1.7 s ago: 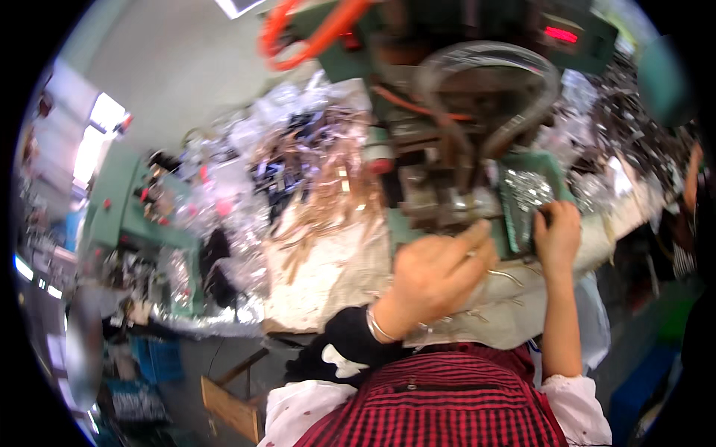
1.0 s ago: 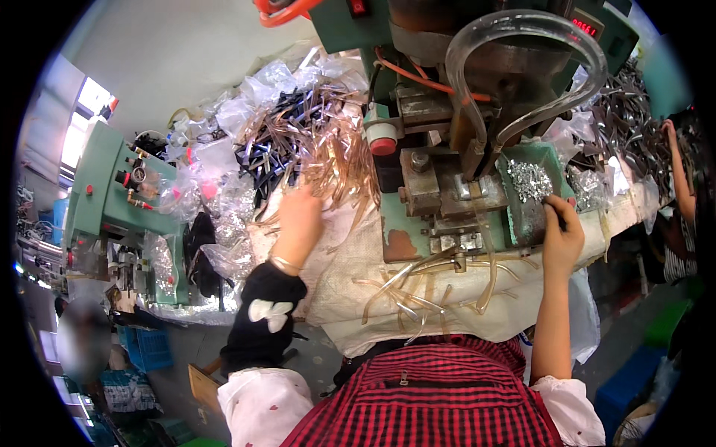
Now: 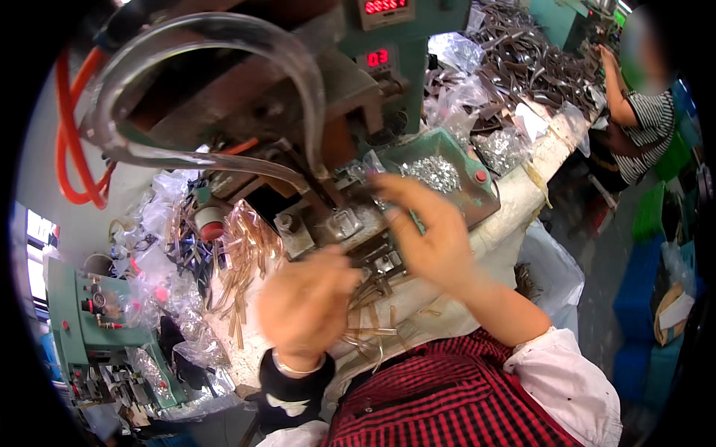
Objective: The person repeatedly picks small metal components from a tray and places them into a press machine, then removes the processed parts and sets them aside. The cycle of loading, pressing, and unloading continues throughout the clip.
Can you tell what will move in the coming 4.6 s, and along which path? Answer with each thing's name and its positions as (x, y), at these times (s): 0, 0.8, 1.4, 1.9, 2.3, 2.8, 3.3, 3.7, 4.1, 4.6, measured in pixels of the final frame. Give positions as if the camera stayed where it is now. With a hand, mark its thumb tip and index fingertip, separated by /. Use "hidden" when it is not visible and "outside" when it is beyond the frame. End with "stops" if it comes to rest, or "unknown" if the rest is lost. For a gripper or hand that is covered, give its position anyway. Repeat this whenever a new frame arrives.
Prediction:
translucent amber eyeglass temple: (333, 268) (381, 282) (381, 282) (381, 282) hidden hidden hidden hidden hidden hidden
translucent amber eyeglass temple: hidden hidden (224, 302) (227, 264) (363, 286) (370, 282) (381, 280) (381, 280) (381, 280) hidden
translucent amber eyeglass temple: hidden hidden hidden hidden hidden hidden hidden (218, 307) (243, 277) (379, 281)
left hand: (339, 267)/(338, 263) (337, 302)/(333, 289) (238, 309)/(238, 310) (252, 267)/(246, 262) (353, 285)/(358, 274) (364, 261)/(372, 254) (213, 323)/(212, 319) (231, 317)/(227, 314) (261, 272)/(260, 271) (381, 269)/(378, 268)
right hand: (395, 218)/(382, 182) (448, 193)/(452, 190) (470, 197)/(469, 189) (356, 205)/(363, 178) (365, 238)/(364, 172) (467, 191)/(469, 181) (452, 180)/(453, 175) (483, 199)/(484, 190) (357, 207)/(363, 171) (374, 217)/(368, 163)

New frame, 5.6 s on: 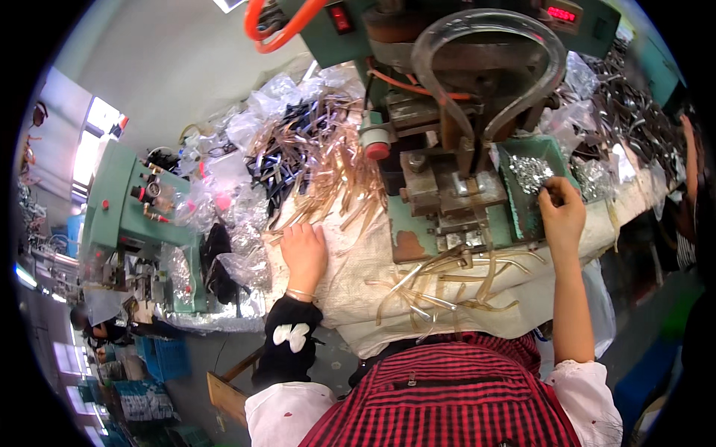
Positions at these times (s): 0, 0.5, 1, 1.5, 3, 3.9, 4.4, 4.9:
translucent amber eyeglass temple: hidden (313, 189) (389, 142) hidden (355, 249) (473, 249) (483, 240) (483, 240)
left hand: (312, 228)/(307, 235) (316, 196)/(327, 213) (376, 132)/(391, 152) (509, 226)/(512, 218) (365, 245)/(367, 235) (485, 239)/(488, 232) (370, 385)/(380, 353) (435, 323)/(420, 282)
right hand: (547, 192)/(549, 187) (522, 181)/(527, 159) (469, 175)/(480, 142) (560, 185)/(546, 175) (543, 216)/(552, 202) (554, 194)/(556, 191) (541, 194)/(544, 192) (545, 198)/(545, 188)

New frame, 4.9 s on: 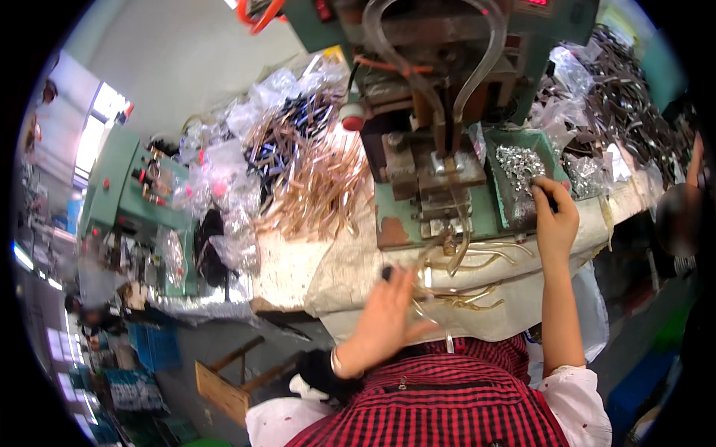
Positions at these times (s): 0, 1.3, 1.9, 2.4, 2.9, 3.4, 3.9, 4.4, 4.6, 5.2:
translucent amber eyeglass temple: hidden hidden hidden hidden (323, 195) (307, 176) (344, 155) (401, 177) (471, 223) (467, 224)
cream woven sack cloth: (447, 288) (467, 271) stops
left hand: (419, 311)/(404, 267) (479, 237)/(468, 214) (481, 227)/(475, 206) (351, 254)/(351, 243) (330, 203)/(322, 200) (294, 178)/(294, 172) (310, 156)/(324, 145) (411, 188)/(410, 181) (465, 215)/(471, 213) (423, 251)/(427, 232)
right hand: (535, 188)/(534, 178) (526, 202)/(524, 184) (525, 200)/(530, 196) (530, 177)/(530, 168) (531, 195)/(532, 182) (450, 155)/(465, 122) (450, 155)/(461, 129) (464, 180)/(479, 128) (526, 148)/(537, 115) (533, 199)/(538, 197)

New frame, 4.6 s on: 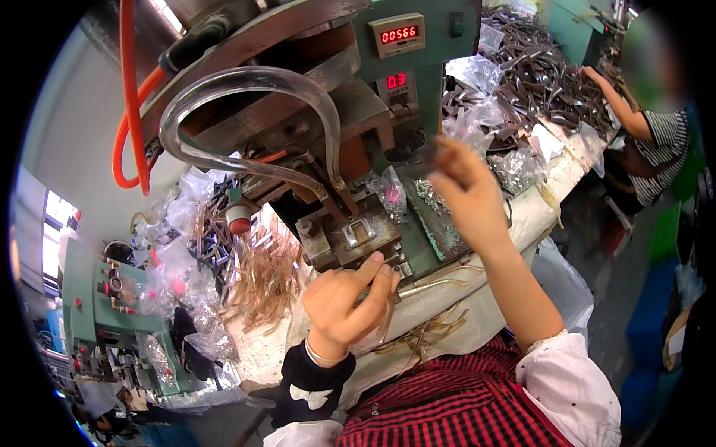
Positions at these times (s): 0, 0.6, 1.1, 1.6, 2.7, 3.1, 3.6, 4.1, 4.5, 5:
translucent amber eyeglass temple: hidden hidden hidden (252, 259) (263, 249) (226, 246) (383, 294) (388, 291) stops
left hand: (387, 273)/(388, 273) (361, 316)/(355, 303) (270, 266)/(264, 271) (255, 261)/(261, 262) (220, 258)/(231, 256) (241, 233)/(243, 229) (390, 275)/(386, 274) (374, 305)/(369, 296) (272, 283)/(266, 281) (270, 289)/(251, 255)
right hand: (432, 184)/(435, 145) (461, 218)/(465, 215) (473, 213)/(473, 204) (370, 215)/(378, 180) (352, 229)/(358, 206) (364, 238)/(366, 186) (475, 189)/(470, 171) (454, 223)/(451, 215) (447, 209)/(447, 203) (392, 212)/(388, 187)

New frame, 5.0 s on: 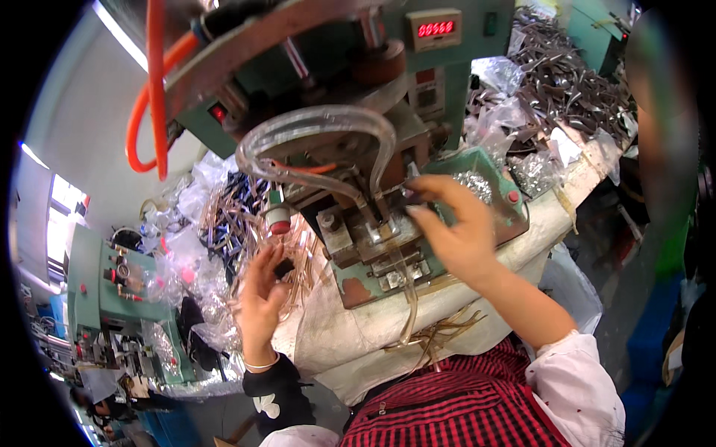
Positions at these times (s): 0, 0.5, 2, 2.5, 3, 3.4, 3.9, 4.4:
translucent amber eyeglass temple: (268, 272) (275, 260) (409, 289) (409, 289) hidden hidden hidden hidden
translucent amber eyeglass temple: hidden hidden (270, 268) (278, 268) (386, 288) (390, 288) (402, 248) (402, 248)
left hand: (285, 282)/(267, 247) (278, 248)/(281, 242) (279, 280)/(280, 277) (292, 273)/(284, 253) (396, 285)/(398, 279) (408, 275)/(411, 274) (352, 415)/(358, 390) (326, 365)/(325, 347)
right hand: (417, 210)/(414, 184) (393, 236)/(395, 193) (504, 225)/(504, 218) (392, 215)/(401, 184) (448, 211)/(437, 190) (493, 198)/(483, 176) (471, 215)/(473, 209) (487, 211)/(486, 203)

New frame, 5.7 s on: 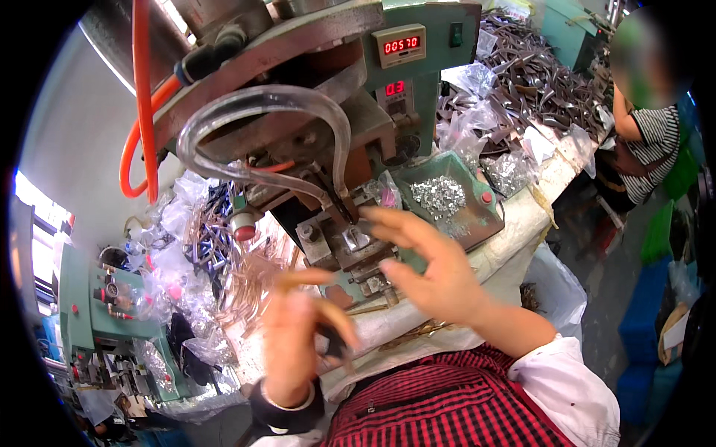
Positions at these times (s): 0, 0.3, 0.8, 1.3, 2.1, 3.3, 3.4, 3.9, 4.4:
translucent amber eyeglass temple: (322, 307) (382, 289) (383, 291) (389, 290) (389, 290) hidden hidden hidden hidden
translucent amber eyeglass temple: hidden hidden hidden hidden (251, 277) (387, 294) stops
left hand: (298, 288)/(328, 275) (376, 256)/(404, 268) (366, 257)/(398, 270) (303, 326)/(297, 316) (243, 276)/(248, 269) (395, 300)/(396, 288) (376, 331)/(378, 321) (276, 286)/(269, 282) (252, 283)/(254, 280)
right hand: (391, 260)/(379, 212) (451, 229)/(443, 218) (449, 224)/(451, 215) (454, 198)/(454, 190) (370, 220)/(378, 198) (446, 219)/(450, 214) (449, 217)/(454, 213) (462, 205)/(465, 196) (367, 219)/(370, 192)

